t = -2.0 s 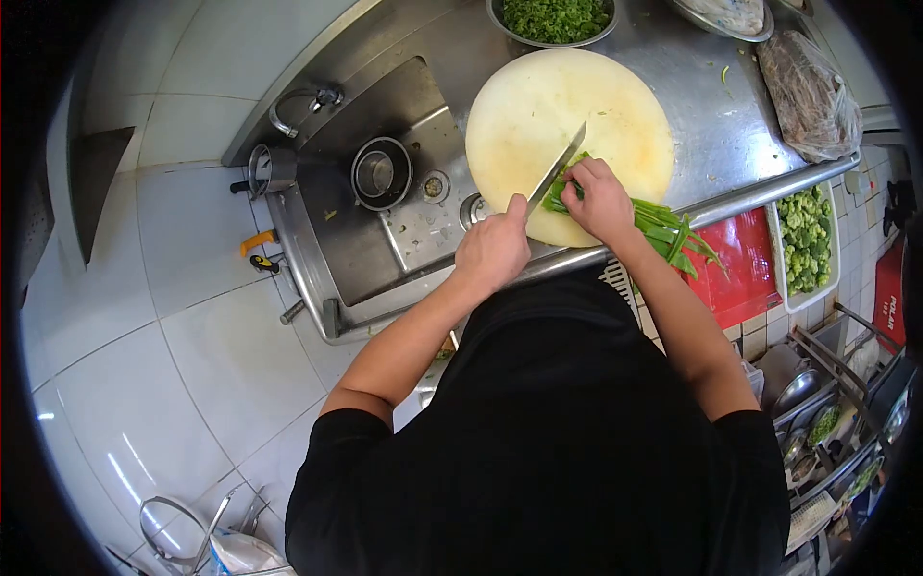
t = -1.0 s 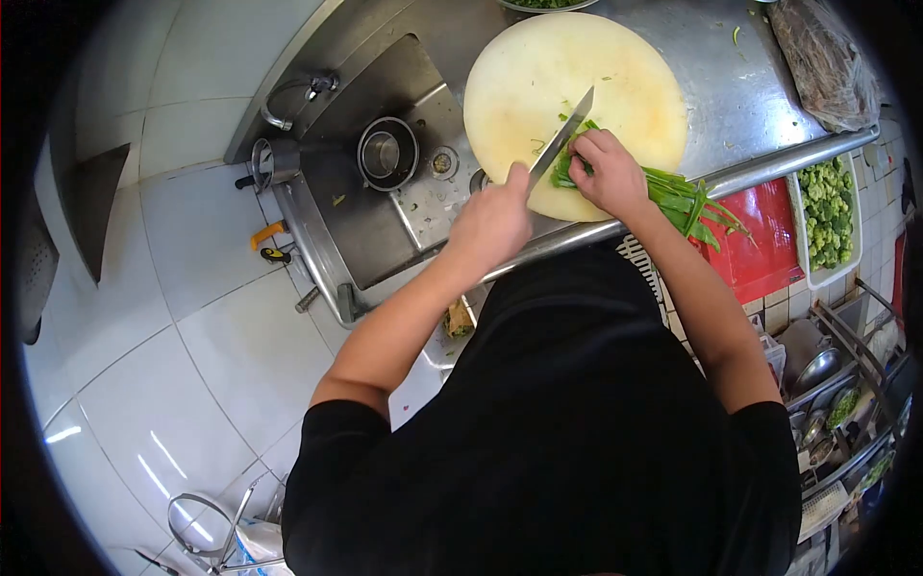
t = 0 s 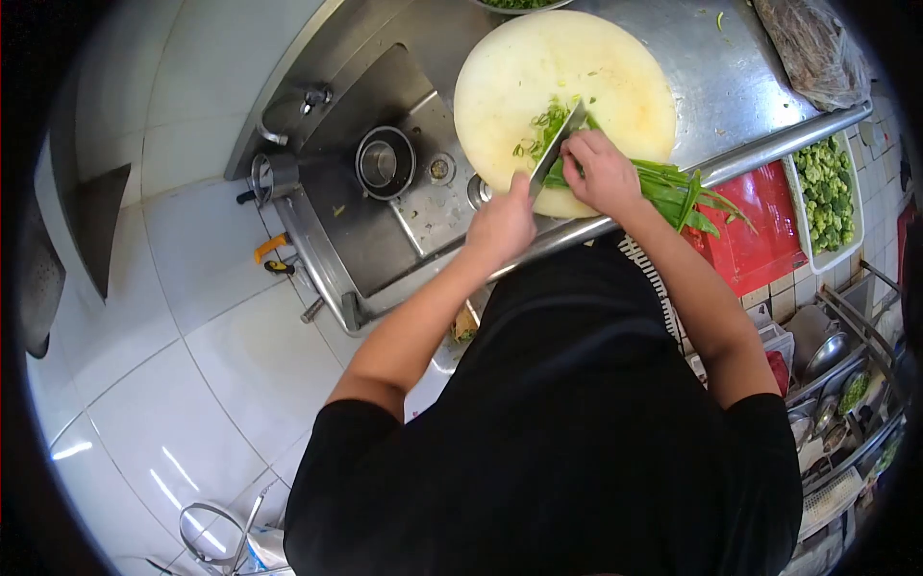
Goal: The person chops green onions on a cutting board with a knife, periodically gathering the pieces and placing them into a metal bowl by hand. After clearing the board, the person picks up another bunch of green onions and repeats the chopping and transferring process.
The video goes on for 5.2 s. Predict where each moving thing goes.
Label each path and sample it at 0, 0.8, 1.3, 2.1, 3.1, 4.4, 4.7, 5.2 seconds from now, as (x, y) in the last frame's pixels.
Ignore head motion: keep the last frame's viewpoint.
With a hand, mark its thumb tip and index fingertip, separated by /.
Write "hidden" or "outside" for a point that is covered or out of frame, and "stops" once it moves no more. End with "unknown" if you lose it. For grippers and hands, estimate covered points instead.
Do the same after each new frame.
steel cleaver with wooden handle: (555, 148) (557, 161) (579, 139) (584, 129) (575, 167) (606, 130) (597, 139) (607, 135)
banded bunch of green onions: (656, 184) (665, 187) (665, 189) (665, 188) (672, 189) (675, 187) stops
left hand: (532, 206)/(519, 193) (532, 217)/(521, 206) (554, 200)/(542, 189) (556, 183)/(546, 168) (549, 221)/(540, 207) (575, 190)/(562, 180) (572, 191)/(559, 181) (565, 200)/(562, 182)
right hand: (573, 159)/(574, 153) (580, 166)/(579, 157) (580, 169)/(580, 161) (584, 169)/(582, 163) (593, 175)/(592, 164) (597, 176)/(598, 170) (608, 178)/(610, 170) (605, 171)/(604, 162)

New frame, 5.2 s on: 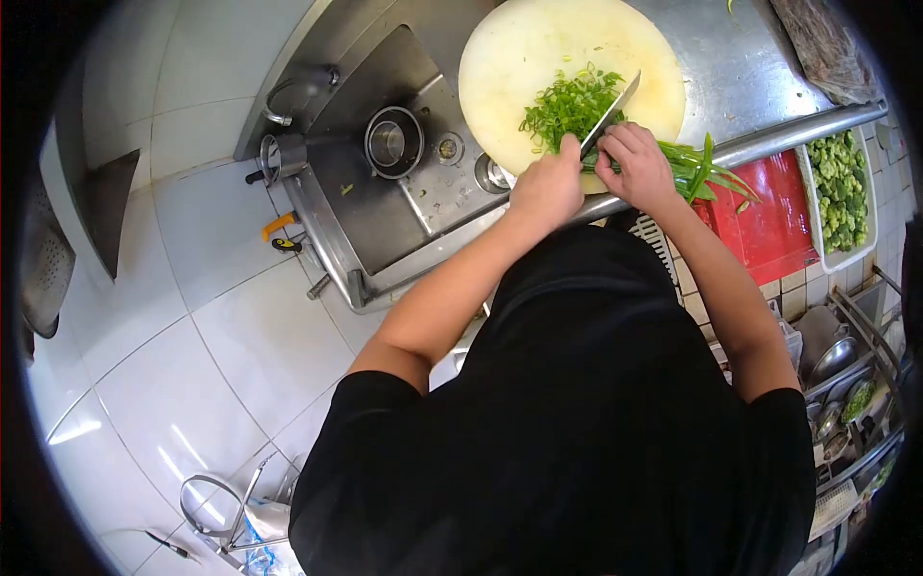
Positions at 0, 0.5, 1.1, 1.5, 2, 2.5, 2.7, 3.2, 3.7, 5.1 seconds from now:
steel cleaver with wooden handle: (609, 115) (590, 137) (600, 123) (588, 154) (602, 140) (610, 120) (605, 138) (606, 140) (601, 144) (548, 103)
banded bunch of green onions: (682, 167) (683, 166) (684, 163) (685, 163) (687, 161) (688, 160) (687, 162) (686, 160) (690, 160) (698, 93)
left hand: (565, 179)/(562, 162) (558, 193)/(543, 179) (566, 181)/(554, 167) (560, 216)/(547, 197) (571, 204)/(561, 192) (584, 178)/(569, 164) (582, 193)/(569, 178) (578, 199)/(565, 185) (578, 192)/(562, 176) (519, 162)/(503, 146)
right hand: (607, 152)/(606, 142) (607, 154)/(606, 145) (612, 151)/(612, 143) (612, 153)/(612, 143) (617, 155)/(614, 144) (620, 153)/(619, 143) (620, 157)/(619, 147) (630, 159)/(624, 146) (627, 161)/(624, 143) (640, 55)/(654, 26)

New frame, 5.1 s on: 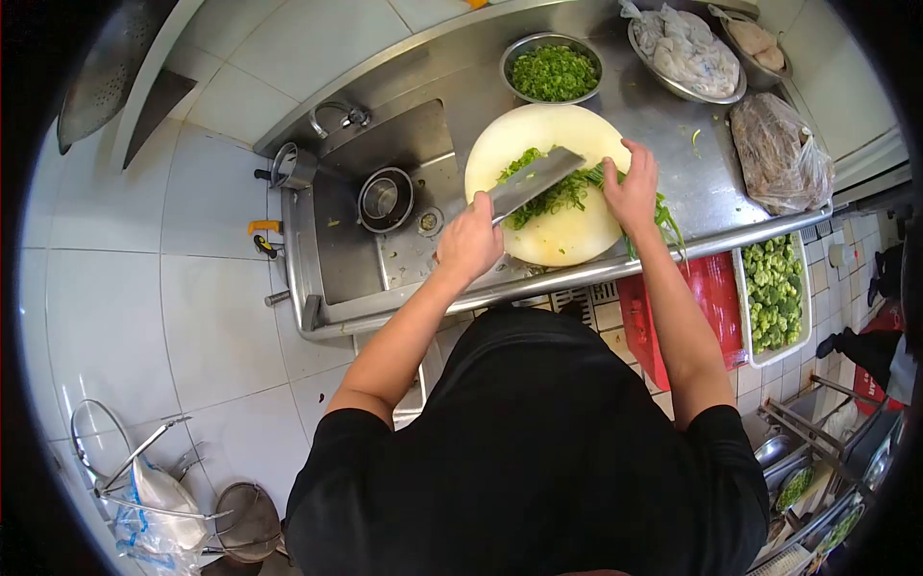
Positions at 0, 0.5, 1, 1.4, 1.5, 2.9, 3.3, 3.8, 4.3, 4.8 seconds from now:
steel cleaver with wooden handle: (531, 183) (491, 199) (464, 145) (507, 178) (518, 185) (491, 106) (500, 137) (529, 180) (560, 116) (515, 174)
pile of chopped green onions: (539, 199) (529, 167) (539, 184) (536, 177) (546, 176) (555, 68) (553, 103) (549, 149) (543, 204) (543, 209)
left hand: (497, 222)/(489, 207) (445, 211)/(442, 199) (445, 156)/(445, 165) (492, 196)/(493, 202) (504, 211)/(504, 217) (469, 128)/(471, 133) (469, 166)/(469, 169) (483, 175)/(498, 168) (514, 119)/(532, 110) (470, 170)/(484, 164)
right hand: (607, 162)/(622, 142) (534, 161)/(565, 130) (506, 230)/(580, 206) (501, 200)/(555, 165) (505, 189)/(545, 165) (533, 46)/(546, 38) (563, 141)/(579, 142) (571, 218)/(592, 197) (571, 194)/(593, 178) (575, 189)/(585, 184)

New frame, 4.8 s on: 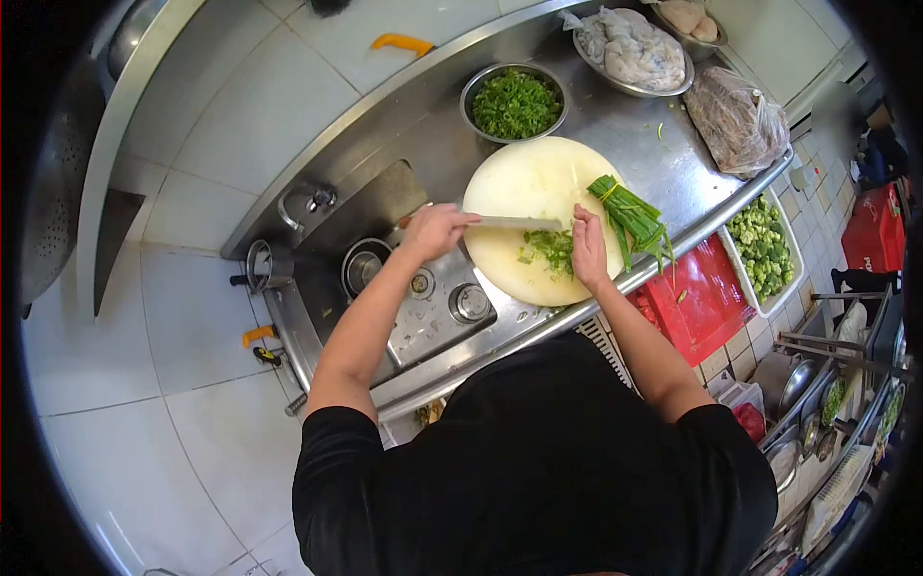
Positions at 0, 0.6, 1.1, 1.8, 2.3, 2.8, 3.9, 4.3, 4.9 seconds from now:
steel cleaver with wooden handle: (513, 223) (517, 261) (526, 210) (475, 210) (500, 235) (505, 218) (504, 220) (515, 189) (526, 197)
banded bunch of green onions: (629, 216) (629, 216) (629, 216) (629, 216) (629, 216) (629, 216) (624, 203) (623, 199) (583, 220)
pile of chopped green onions: (549, 251) (550, 243) (541, 173) hidden hidden hidden hidden hidden hidden
left hand: (467, 231)/(480, 221) (504, 286)/(505, 293) (530, 245)/(529, 248) (466, 241)/(467, 251) (492, 259)/(490, 266) (497, 236)/(492, 241) (494, 246)/(486, 251) (500, 242)/(501, 220) (597, 246)/(582, 204)
right hand: (577, 223)/(580, 213) (534, 248)/(561, 223) (525, 176)/(548, 150) (522, 105)/(527, 102) (573, 312)/(590, 314) (521, 318)/(554, 292) (517, 92)/(499, 86) (598, 206)/(634, 173) (569, 209)/(564, 187)

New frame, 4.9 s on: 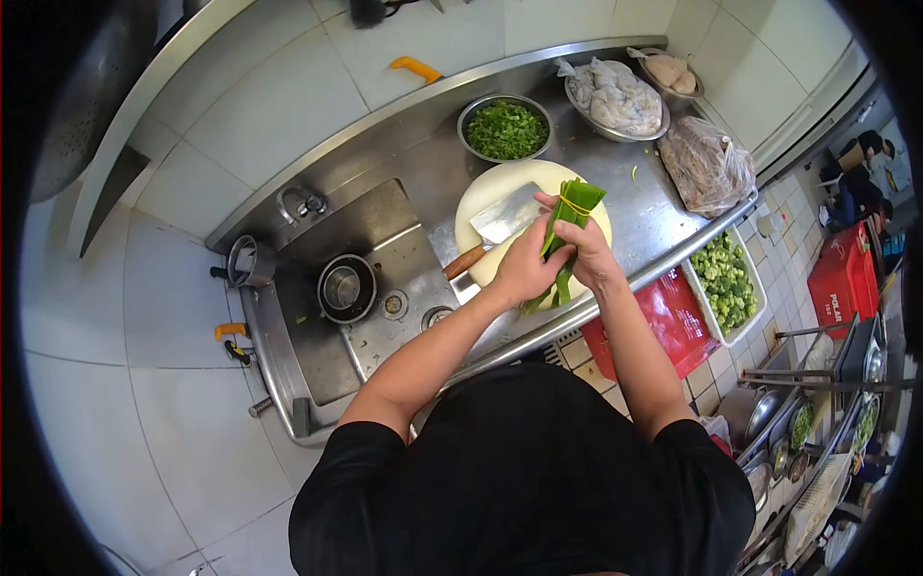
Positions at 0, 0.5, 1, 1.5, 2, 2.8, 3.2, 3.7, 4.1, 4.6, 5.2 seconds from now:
steel cleaver with wooden handle: (503, 217) (503, 217) (503, 217) (503, 217) (503, 217) (503, 217) (503, 217) (513, 213) (464, 218) (550, 256) (564, 266)
banded bunch of green onions: (565, 230) (509, 244) (504, 247) (524, 274) (532, 254) (536, 250) (555, 231) (549, 245) stops
single green onion leaf: hidden hidden hidden hidden hidden hidden hidden (579, 223) (622, 228) (639, 249) (615, 291)
left hand: (575, 257)/(563, 222) (502, 203)/(503, 191) (479, 267)/(480, 261) (505, 243)/(507, 247) (520, 297)/(522, 284) (527, 290)/(527, 284) (511, 298)/(512, 276) (482, 266)/(474, 247) (453, 240)/(441, 233) (518, 282)/(508, 280) (524, 291)/(513, 287)
right hand: (554, 221)/(549, 204) (495, 217)/(494, 220) (488, 237)/(490, 240) (508, 276)/(510, 264) (524, 263)/(537, 246) (535, 252)/(540, 242) (556, 237)/(560, 224) (585, 212)/(601, 217) (600, 234)/(601, 238) (623, 242)/(619, 242) (599, 289)/(599, 286)

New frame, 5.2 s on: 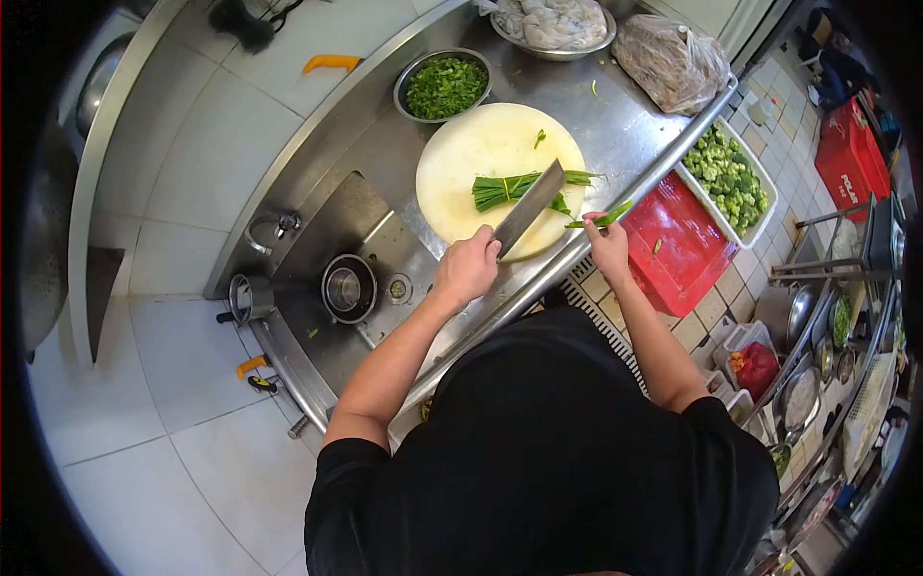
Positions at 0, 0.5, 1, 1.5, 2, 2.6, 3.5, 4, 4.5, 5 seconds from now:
steel cleaver with wooden handle: (526, 210) (539, 236) (448, 216) (422, 245) (424, 244) (427, 235) (437, 210) (471, 225) (482, 230) (487, 231)
banded bunch of green onions: (519, 187) (519, 187) (519, 187) (519, 187) (519, 187) (524, 123) (528, 107) stops
single green onion leaf: (604, 219) (590, 244) (528, 217) (512, 235) (512, 235) (512, 235) (499, 212) (488, 219) (488, 218) (496, 222)
left hand: (498, 246)/(487, 245) (500, 258)/(492, 256) (429, 256)/(428, 259) (418, 278)/(415, 277) (423, 277)/(416, 280) (430, 274)/(423, 273) (430, 258)/(423, 252) (457, 276)/(451, 266) (469, 280)/(461, 277) (477, 279)/(467, 278)
right hand: (585, 221)/(585, 217) (577, 244)/(581, 241) (537, 237)/(540, 221) (541, 141)/(540, 121) (481, 88)/(479, 81) (513, 143)/(499, 116) (506, 220)/(503, 212) (497, 221)/(493, 221) (501, 223)/(494, 223) (507, 225)/(504, 225)

